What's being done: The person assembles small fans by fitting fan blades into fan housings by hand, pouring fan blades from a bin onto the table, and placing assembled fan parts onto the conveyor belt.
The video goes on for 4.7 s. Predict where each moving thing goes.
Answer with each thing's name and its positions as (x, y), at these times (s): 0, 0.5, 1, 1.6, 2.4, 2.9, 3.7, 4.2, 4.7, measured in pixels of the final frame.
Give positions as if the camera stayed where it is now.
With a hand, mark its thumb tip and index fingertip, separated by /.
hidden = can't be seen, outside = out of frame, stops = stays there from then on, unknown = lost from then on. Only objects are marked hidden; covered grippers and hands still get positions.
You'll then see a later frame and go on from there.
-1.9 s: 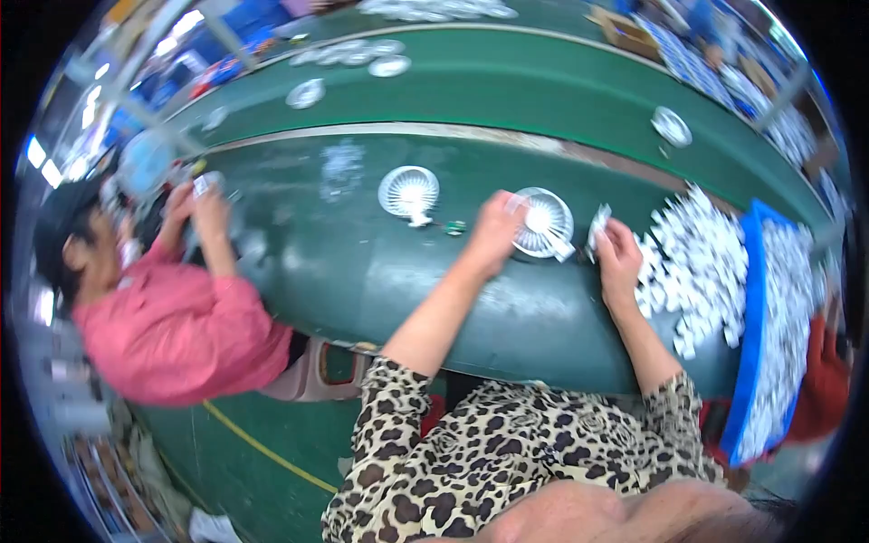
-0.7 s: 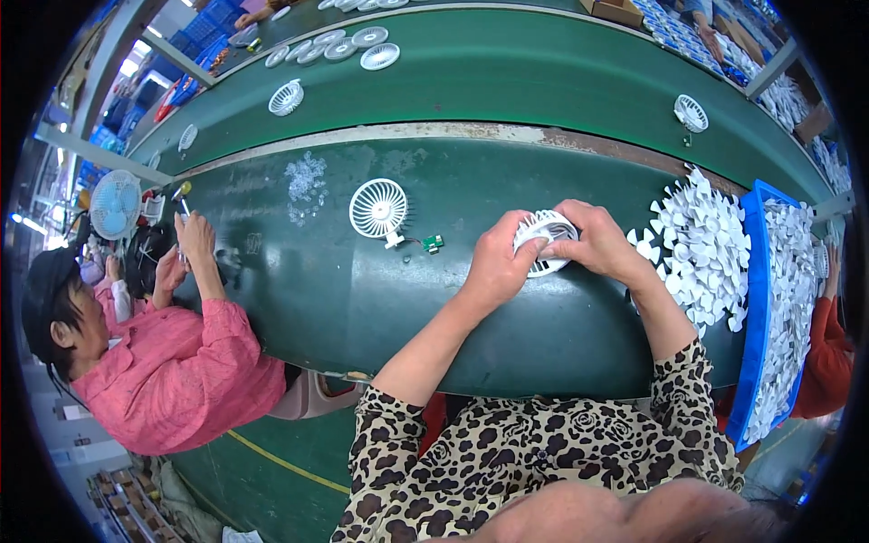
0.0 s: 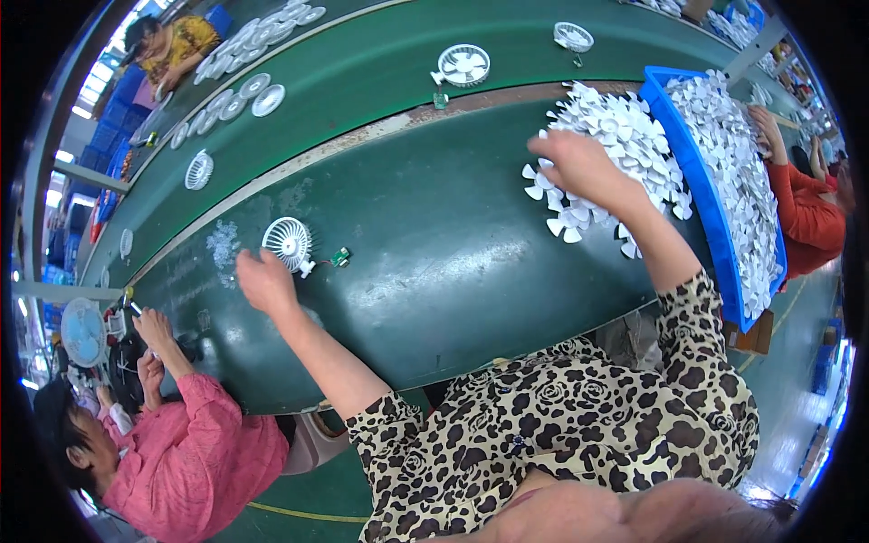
white round fan housing with circuit board: (287, 243) (387, 202) (402, 200) (418, 187) (499, 52) stops
white round fan housing with circuit board: (198, 170) (198, 170) (198, 170) (198, 170) (198, 170) (271, 145) (414, 211) (420, 211) (426, 208)
white plastic fan blade: (542, 178) (494, 183) (406, 199) (419, 185) (499, 52) stops
white plastic fan blade: hidden hidden hidden hidden hidden hidden (542, 186) (468, 203) (437, 207)
left hand: (262, 250)/(246, 254) (365, 192)/(380, 194) (395, 188)/(408, 186) (405, 196)/(392, 185) (324, 149)/(305, 138) (307, 142)/(300, 134) (386, 196)/(380, 195) (391, 195)/(417, 196) (418, 204)/(417, 193)
right hand: (548, 167)/(542, 153) (497, 191)/(496, 170) (420, 213)/(412, 193) (428, 193)/(438, 187) (557, 249)/(547, 231) (538, 245)/(523, 231) (560, 200)/(550, 182) (480, 218)/(472, 190) (445, 205)/(437, 171)

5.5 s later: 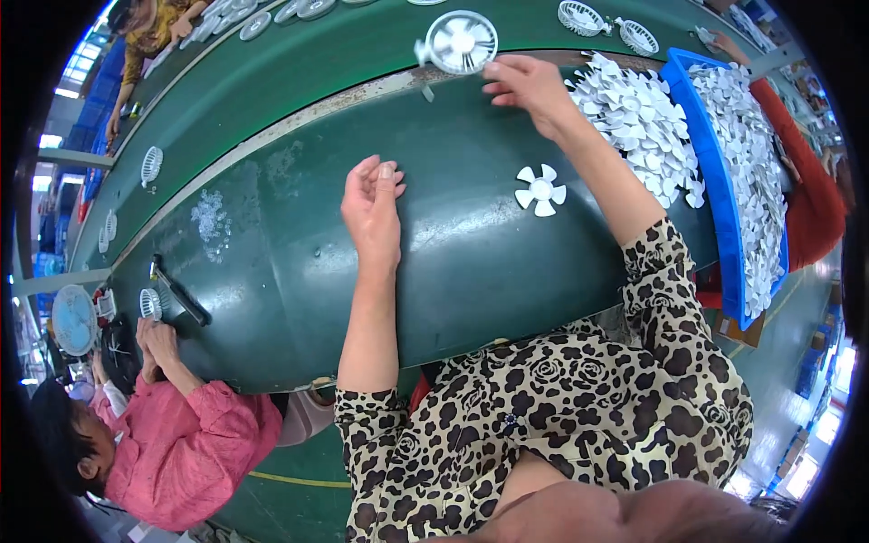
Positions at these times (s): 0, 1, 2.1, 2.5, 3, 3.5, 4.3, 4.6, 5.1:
white round fan housing with circuit board: (460, 42) (589, 21) stops
white round fan housing with circuit board: (151, 164) (151, 164) (359, 177) (392, 209) (409, 181) (420, 171) (425, 34) (463, 14) (463, 14)
white plastic fan blade: (462, 41) (589, 21) stops
white plastic fan blade: (540, 190) (450, 212) (468, 180) (475, 188) (503, 165) (424, 166) (415, 39) (463, 14) (463, 14)
left hand: (387, 167)/(378, 157) (255, 145)/(235, 138) (404, 193)/(397, 181) (371, 187)/(359, 175) (380, 162)/(396, 161) (418, 163)/(419, 155) (379, 171)/(374, 161) (405, 172)/(401, 164) (405, 178)/(401, 170)
right hand: (485, 70)/(485, 74) (464, 217)/(460, 193) (477, 187)/(473, 176) (512, 182)/(505, 168) (508, 179)/(506, 153) (436, 187)/(427, 161) (462, 87)/(470, 67) (598, 79)/(612, 59) (582, 90)/(583, 89)

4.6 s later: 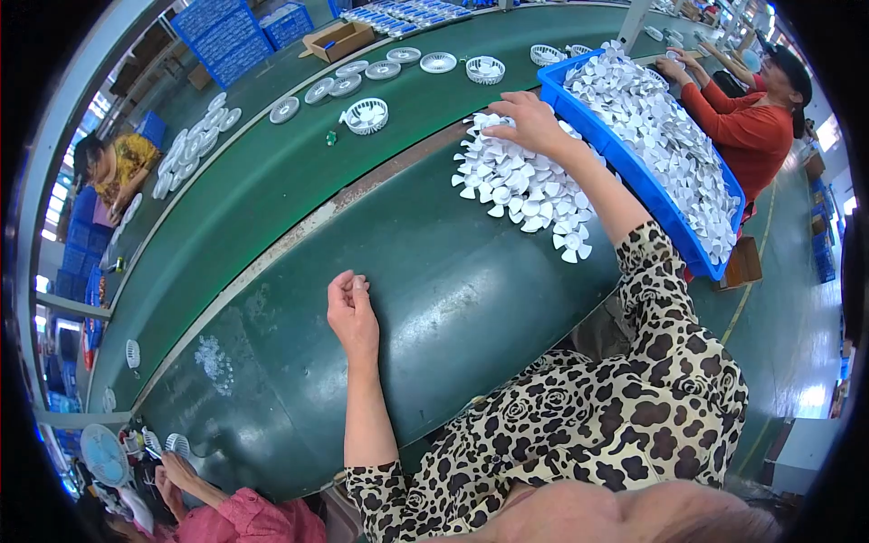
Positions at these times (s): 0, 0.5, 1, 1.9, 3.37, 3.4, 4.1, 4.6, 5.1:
bunch of white fan blades: hidden hidden hidden hidden (635, 122) (634, 123) (626, 113) (635, 95) (481, 179)
left hand: (357, 280)/(353, 274) (359, 285)/(355, 279) (355, 286)/(353, 279) (349, 287)/(344, 281) (620, 141)/(598, 97) (618, 146)/(600, 99) (613, 137)/(606, 91) (630, 121)/(617, 76) (475, 225)/(445, 172)
right hand: (488, 133)/(495, 108) (479, 150)/(483, 147) (561, 201)/(548, 164) (568, 141)/(569, 118) (656, 164)/(664, 113) (654, 162)/(662, 112) (631, 148)/(639, 102) (641, 131)/(643, 87) (517, 209)/(479, 142)

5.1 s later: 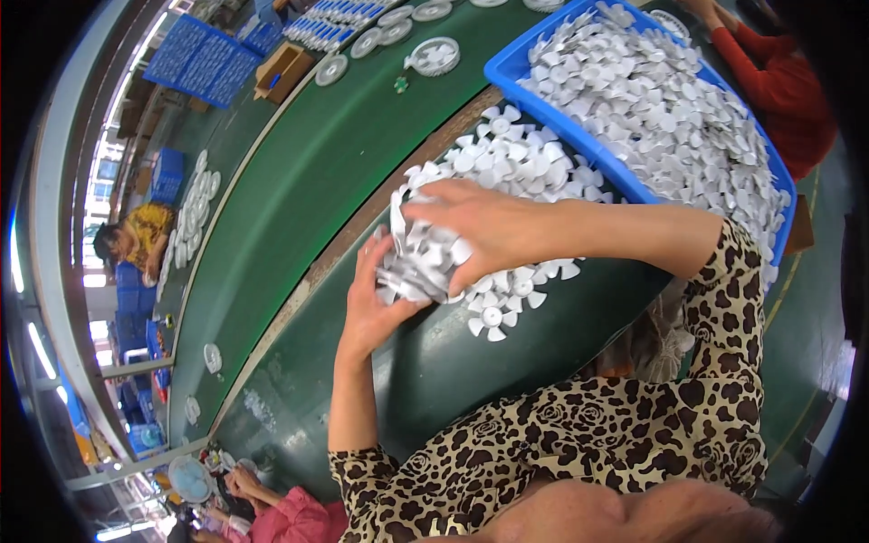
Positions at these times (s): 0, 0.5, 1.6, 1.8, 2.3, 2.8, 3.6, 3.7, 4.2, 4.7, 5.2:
bunch of white fan blades: (424, 255) (394, 328) stops
bent white plastic scrap: hidden hidden hidden hidden (678, 136) (635, 127) hidden (65, 426) (236, 344) (281, 338) (279, 346)
left hand: (426, 304)/(393, 240) (356, 352)/(325, 309) (631, 192)/(620, 130) (625, 189)/(620, 129) (622, 156)/(606, 95) (608, 125)/(608, 126) (78, 453)/(68, 446) (88, 450)/(80, 439) (247, 377)/(245, 371) (291, 365)/(286, 359) (288, 375)/(284, 371)
right hand: (466, 288)/(413, 211) (546, 173)/(499, 135) (681, 203)/(682, 146) (681, 189)/(686, 160) (703, 158)/(704, 158) (675, 135)/(672, 133) (645, 141)/(647, 144) (647, 140)/(648, 142) (655, 131)/(655, 130) (666, 130)/(665, 129) (667, 129)/(667, 129)

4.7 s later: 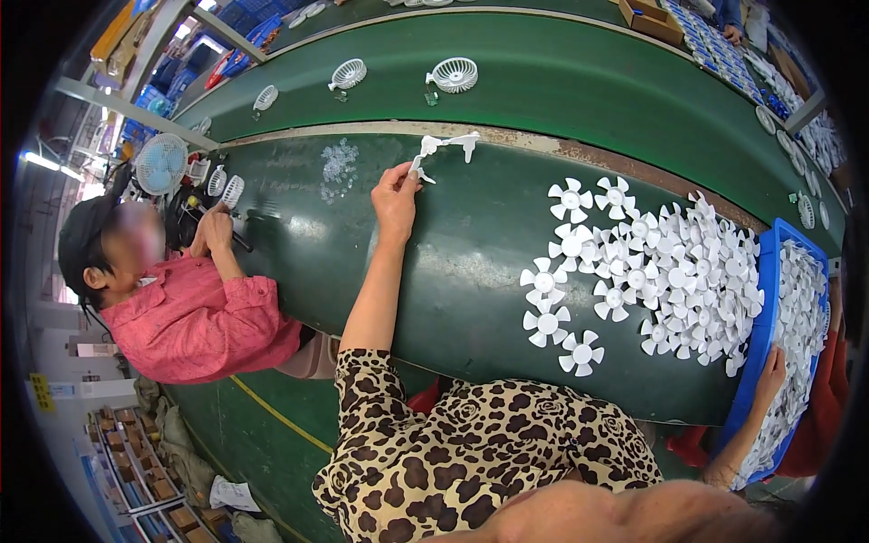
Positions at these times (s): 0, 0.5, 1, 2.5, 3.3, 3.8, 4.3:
white round fan housing with circuit board: (455, 75) (455, 75) (455, 75) (455, 75) (441, 94) (423, 233) (423, 233)
bent white plastic scrap: (439, 144) (435, 148) (468, 192) hidden hidden hidden hidden
left hand: (415, 173)/(415, 164) (407, 177)/(408, 170) (421, 214)/(418, 202) (504, 72)/(482, 65) (409, 85)/(404, 85) (538, 160)/(551, 121) (754, 315)/(779, 270)
right hand: (775, 349)/(773, 347) (776, 349)/(773, 349) (777, 352)/(774, 349) (770, 348)/(766, 350) (771, 360)/(778, 357) (746, 391)/(778, 371) (743, 351)/(778, 334)

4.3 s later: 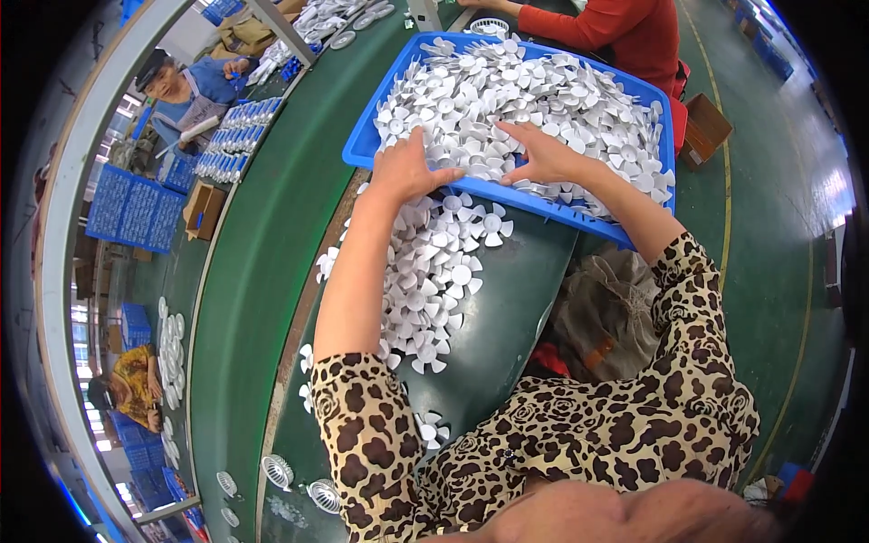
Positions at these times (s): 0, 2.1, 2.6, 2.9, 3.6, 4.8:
white plastic fan blade: hidden (320, 223) (355, 163) (354, 394) (383, 483) (365, 453)
left hand: (459, 177)/(416, 127) (465, 438)/(442, 414) (443, 419)/(420, 412) (440, 427)/(425, 427) (459, 429)/(444, 421) (457, 419)/(446, 409)
right hand: (508, 184)/(497, 121) (331, 290)/(307, 279) (364, 157)/(353, 151) (368, 377)/(337, 365) (395, 465)/(373, 456) (378, 432)/(372, 437)

